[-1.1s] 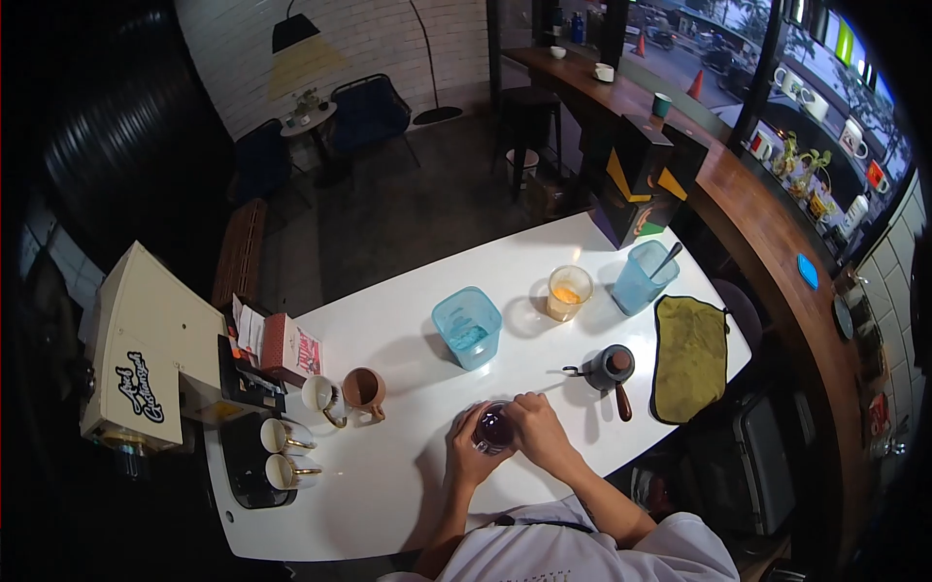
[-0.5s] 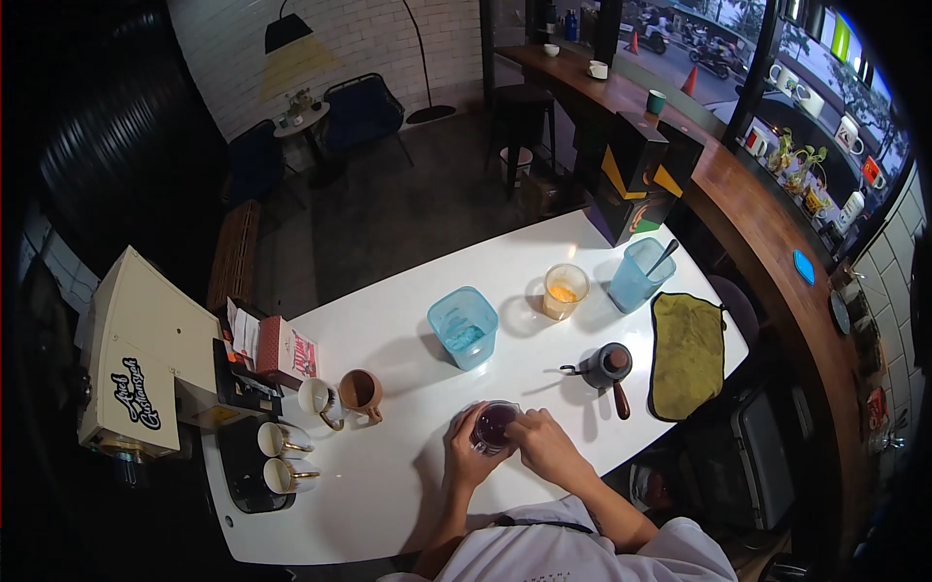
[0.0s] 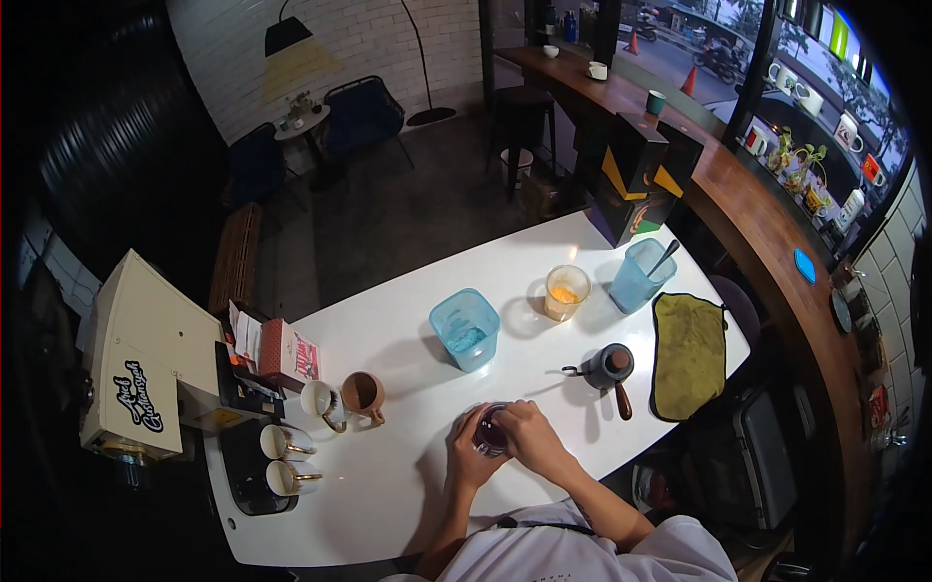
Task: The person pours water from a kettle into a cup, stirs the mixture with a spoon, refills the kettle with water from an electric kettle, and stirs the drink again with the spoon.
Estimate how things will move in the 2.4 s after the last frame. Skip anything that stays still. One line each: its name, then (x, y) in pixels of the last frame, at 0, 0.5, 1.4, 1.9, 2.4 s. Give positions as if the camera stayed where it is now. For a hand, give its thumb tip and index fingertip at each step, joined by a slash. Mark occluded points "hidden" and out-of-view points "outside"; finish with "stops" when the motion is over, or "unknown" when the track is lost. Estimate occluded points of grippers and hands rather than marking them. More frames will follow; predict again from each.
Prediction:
small metal spoon: (491, 423) (510, 425) (509, 426) (492, 427) (512, 417)
right hand: (503, 431)/(497, 421) (527, 435)/(517, 425) (527, 437)/(516, 429) (505, 439)/(496, 429) (522, 430)/(515, 417)

